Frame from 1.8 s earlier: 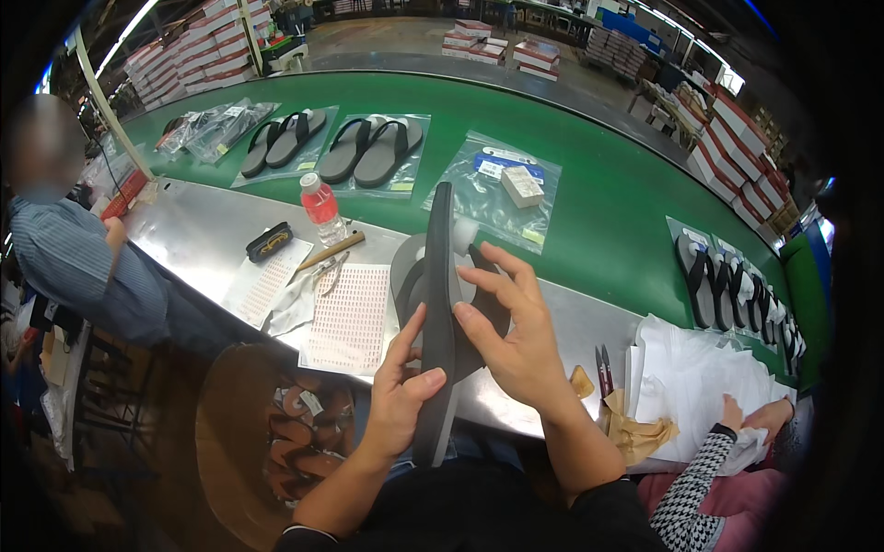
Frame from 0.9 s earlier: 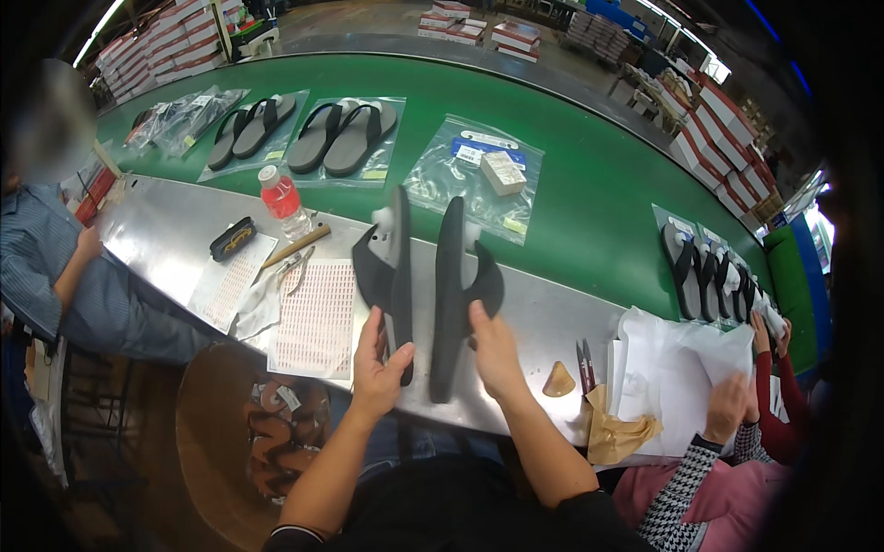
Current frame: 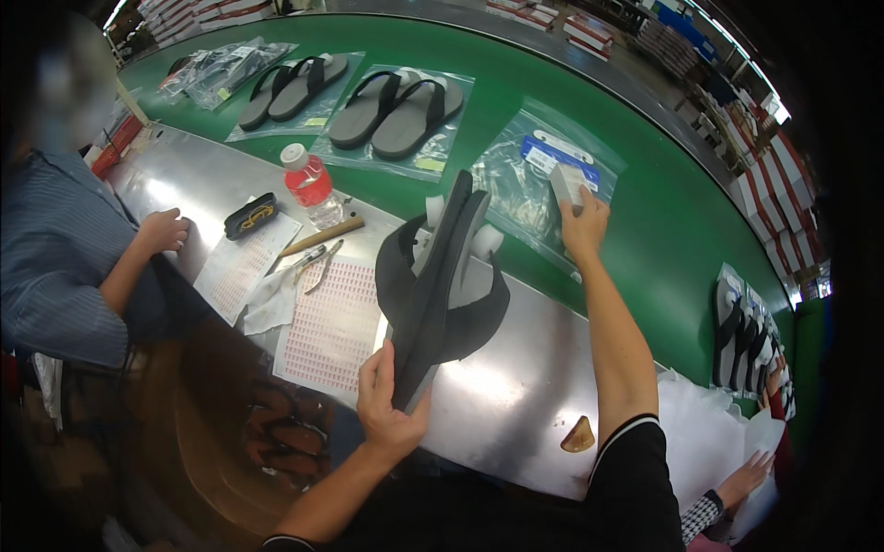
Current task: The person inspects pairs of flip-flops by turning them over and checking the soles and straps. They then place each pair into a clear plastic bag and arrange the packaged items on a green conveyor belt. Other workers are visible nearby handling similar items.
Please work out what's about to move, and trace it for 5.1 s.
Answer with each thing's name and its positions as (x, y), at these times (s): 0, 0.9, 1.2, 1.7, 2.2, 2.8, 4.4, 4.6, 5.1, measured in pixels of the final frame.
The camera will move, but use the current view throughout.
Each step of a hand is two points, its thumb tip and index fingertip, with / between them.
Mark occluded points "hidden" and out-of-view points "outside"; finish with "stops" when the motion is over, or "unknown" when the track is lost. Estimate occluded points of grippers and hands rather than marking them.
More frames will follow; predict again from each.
gray flip-flop with black strap: (461, 297) (223, 288) (206, 290) (182, 285) (168, 283) (135, 268) hidden hidden hidden
gray flip-flop with black strap: (421, 283) (167, 310) (158, 309) (147, 296) (133, 294) (115, 283) hidden hidden hidden
small white bundle of labels: (570, 186) hidden hidden (411, 309) stops
clear plastic bag with blue label: (541, 182) (541, 182) (541, 182) (548, 191) (549, 190) (451, 118) hidden hidden hidden
gray flip-flop with black strap: (363, 109) (363, 109) (363, 109) (363, 109) (363, 109) (363, 109) (412, 114) (417, 125) (477, 234)
gray flip-flop with black strap: (416, 116) (416, 116) (416, 116) (416, 116) (416, 116) (416, 116) (457, 151) (488, 141) (534, 251)
left hand: (425, 386)/(386, 340) (286, 399)/(201, 368) (262, 388)/(189, 361) (205, 345)/(163, 328) (178, 340)/(148, 325) (151, 315)/(124, 309) (395, 124)/(377, 106) (395, 116)/(383, 114) (473, 273)/(492, 275)
right hand: (563, 200)/(583, 188) (229, 343)/(211, 284) (212, 327)/(196, 272) (524, 228)/(542, 201) (541, 232)/(542, 213) outside (472, 149)/(478, 161) (506, 151)/(491, 158) (544, 273)/(521, 274)

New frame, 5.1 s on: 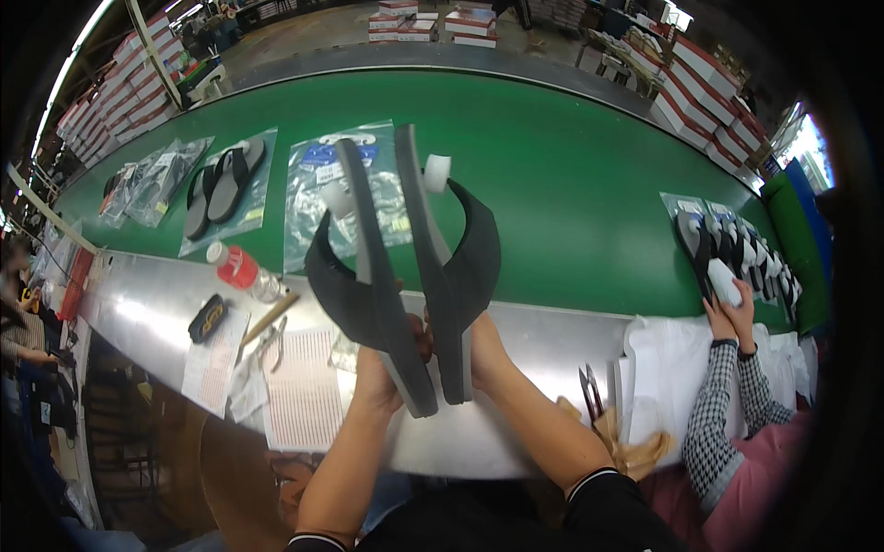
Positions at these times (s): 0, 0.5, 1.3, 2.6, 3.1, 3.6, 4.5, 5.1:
gray flip-flop with black strap: (373, 283) (424, 417) (375, 368) (425, 399) (451, 425) (451, 396) (451, 413) (449, 416)
gray flip-flop with black strap: (445, 269) (488, 346) (486, 332) (525, 352) (531, 367) (515, 366) (532, 388) (547, 381)
left hand: (387, 314)/(407, 309) (434, 436)/(459, 424) (368, 431)/(335, 396) (392, 437)/(391, 391) (386, 417)/(439, 393) (424, 418)/(409, 373) (411, 379)/(403, 400) (406, 385)/(416, 391)
right hand: (453, 289)/(433, 298) (484, 413)/(462, 411) (526, 421)/(556, 383) (562, 430)/(552, 394) (607, 395)/(553, 393) (544, 413)/(539, 384) (577, 383)/(568, 394) (603, 388)/(582, 393)

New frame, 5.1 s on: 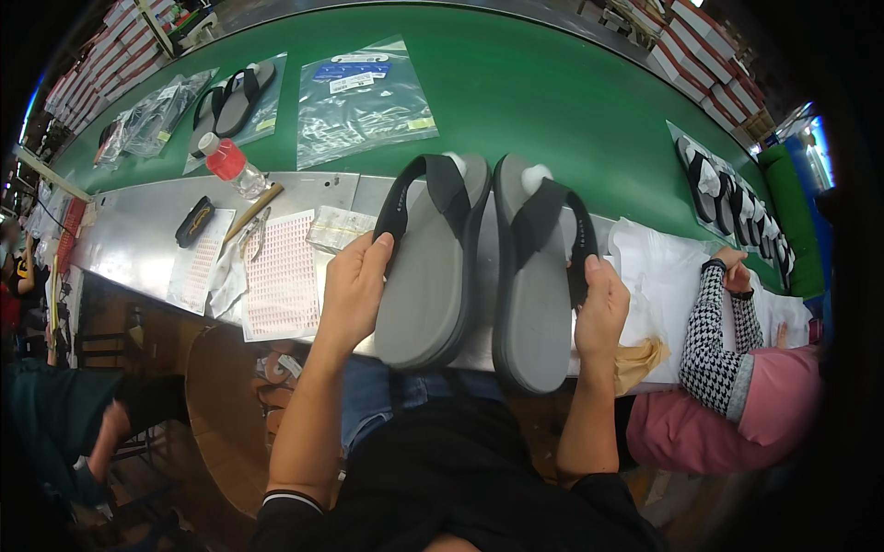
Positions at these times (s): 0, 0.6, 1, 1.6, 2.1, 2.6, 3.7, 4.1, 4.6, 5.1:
gray flip-flop with black strap: (428, 265) (392, 266) (408, 274) (412, 271) (391, 228) (416, 255) (417, 240) (434, 242) (468, 161) (404, 66)
gray flip-flop with black strap: (536, 273) (517, 264) (522, 273) (513, 278) (509, 231) (512, 250) (488, 241) (497, 226) (572, 161) (431, 55)
left hand: (385, 235)/(397, 251) (395, 293)/(454, 294) (411, 299)/(460, 303) (412, 308)/(446, 308) (358, 298)/(335, 265) (380, 272)/(372, 223) (419, 309)/(394, 269) (408, 318)/(393, 281) (352, 302)/(349, 289) (360, 305)/(356, 292)
right hand: (593, 258)/(571, 268) (534, 285)/(470, 270) (540, 291)/(473, 278) (505, 305)/(478, 288) (540, 296)/(571, 262) (552, 262)/(549, 230) (495, 285)/(509, 259) (468, 234)/(480, 220) (536, 173)/(504, 161) (435, 76)/(422, 78)

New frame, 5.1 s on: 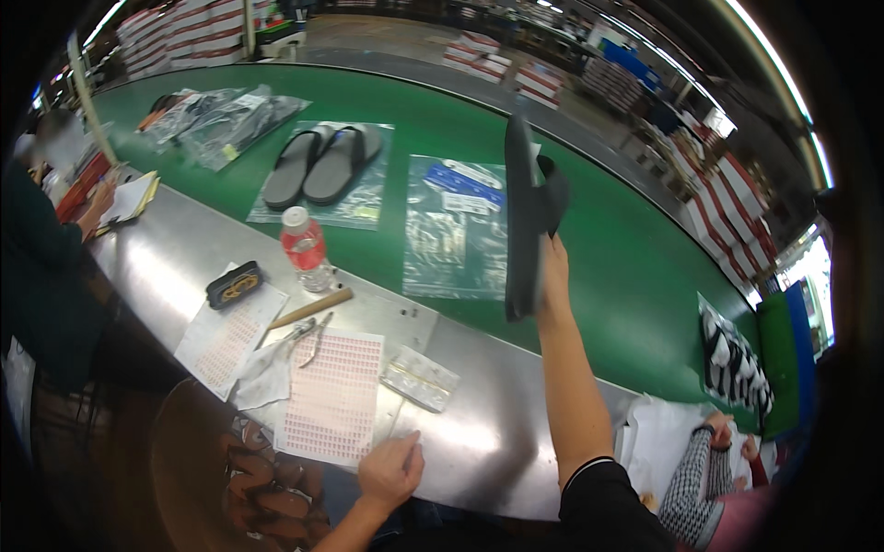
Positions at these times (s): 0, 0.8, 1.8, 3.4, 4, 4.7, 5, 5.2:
gray flip-flop with black strap: (522, 214) (698, 350) stops
gray flip-flop with black strap: (544, 207) (712, 364) stops
gray flip-flop with black strap: (294, 167) (294, 167) (407, 165) (503, 455) (511, 473) (505, 465) (510, 460) (499, 464)
gray flip-flop with black strap: (341, 163) (341, 163) (438, 148) (585, 461) (594, 471) (579, 470) (568, 471) (558, 478)
clear plastic bag with blue label: (325, 177) (321, 177) (402, 206) stops
left hand: (416, 447)/(416, 434) (422, 454)/(420, 442) (420, 454)/(420, 439) (471, 439)/(480, 414) (480, 462)/(485, 424) (482, 478)/(462, 420) (479, 476)/(488, 458) (477, 482)/(493, 487)
right hand: (546, 236)/(530, 230) (358, 218)/(367, 195) (442, 158)/(444, 157) (602, 461)/(580, 449) (608, 471)/(591, 452) (575, 478)/(590, 441) (557, 479)/(531, 474) (544, 490)/(514, 495)

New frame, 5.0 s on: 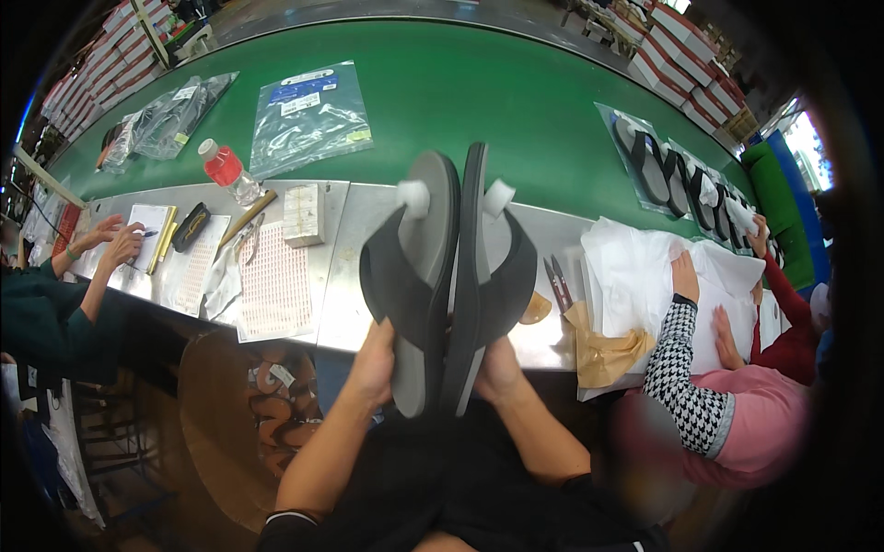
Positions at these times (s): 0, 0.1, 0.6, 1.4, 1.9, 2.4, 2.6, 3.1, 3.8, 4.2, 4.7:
gray flip-flop with black strap: (418, 283) (413, 292) (389, 299) (354, 238) (369, 293) (369, 293) (369, 293) (369, 293) (380, 289) (358, 276) (335, 255)
gray flip-flop with black strap: (479, 280) (469, 288) (467, 295) (474, 233) (464, 297) (447, 306) (453, 295) (441, 292) (471, 296) (472, 299) (443, 248)
left hand: (394, 307)/(411, 294) (403, 318)/(427, 325) (399, 344)/(414, 362) (315, 317)/(296, 262) (391, 295)/(369, 241) (345, 259)/(353, 236) (361, 282)/(357, 254) (337, 280)/(340, 279) (352, 303)/(338, 291) (333, 318)/(371, 324) (308, 332)/(281, 296)
right hand: (485, 300)/(456, 300) (473, 314)/(442, 325) (466, 331)/(445, 330) (520, 305)/(532, 254) (480, 336)/(473, 315) (482, 337)/(464, 325) (486, 330)/(475, 308) (485, 334)/(496, 293) (476, 337)/(472, 320) (474, 330)/(463, 332) (483, 320)/(496, 269)

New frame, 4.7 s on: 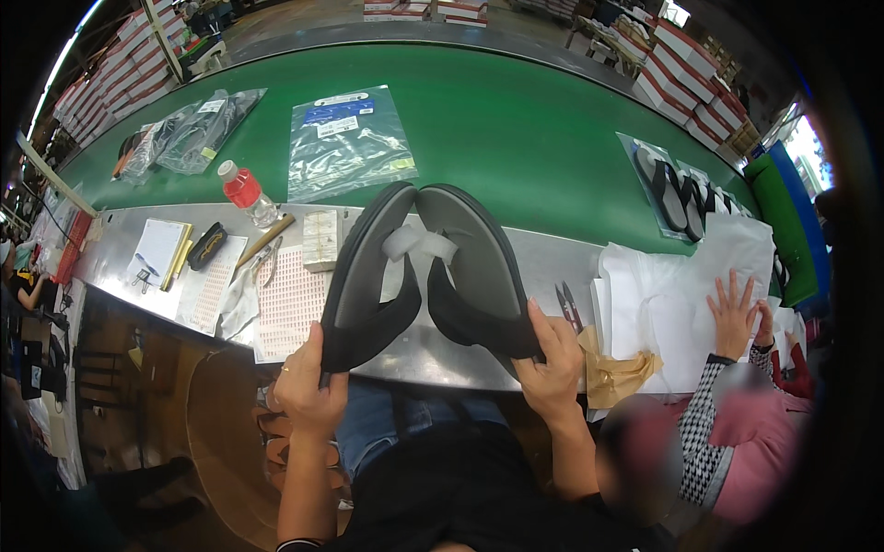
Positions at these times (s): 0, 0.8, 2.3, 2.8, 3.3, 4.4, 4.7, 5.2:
gray flip-flop with black strap: (367, 283) (391, 283) (389, 313) (349, 316) (374, 318) (378, 312) (376, 314) (347, 237)
gray flip-flop with black strap: (478, 279) (496, 287) (467, 294) (472, 292) (468, 293) (449, 286) (449, 287) (455, 221)
left hand: (340, 361)/(315, 324) (363, 364)/(340, 314) (371, 334)/(364, 308) (395, 383)/(411, 409) (383, 368)/(411, 409) (391, 348)/(415, 375) (389, 348)/(411, 379) (352, 276)/(378, 280)
right hand: (515, 349)/(531, 301) (531, 344)/(544, 295) (513, 305)/(480, 290) (479, 342)/(462, 378) (463, 353)/(452, 382) (447, 331)/(426, 355) (447, 332)/(424, 356) (469, 259)/(439, 268)

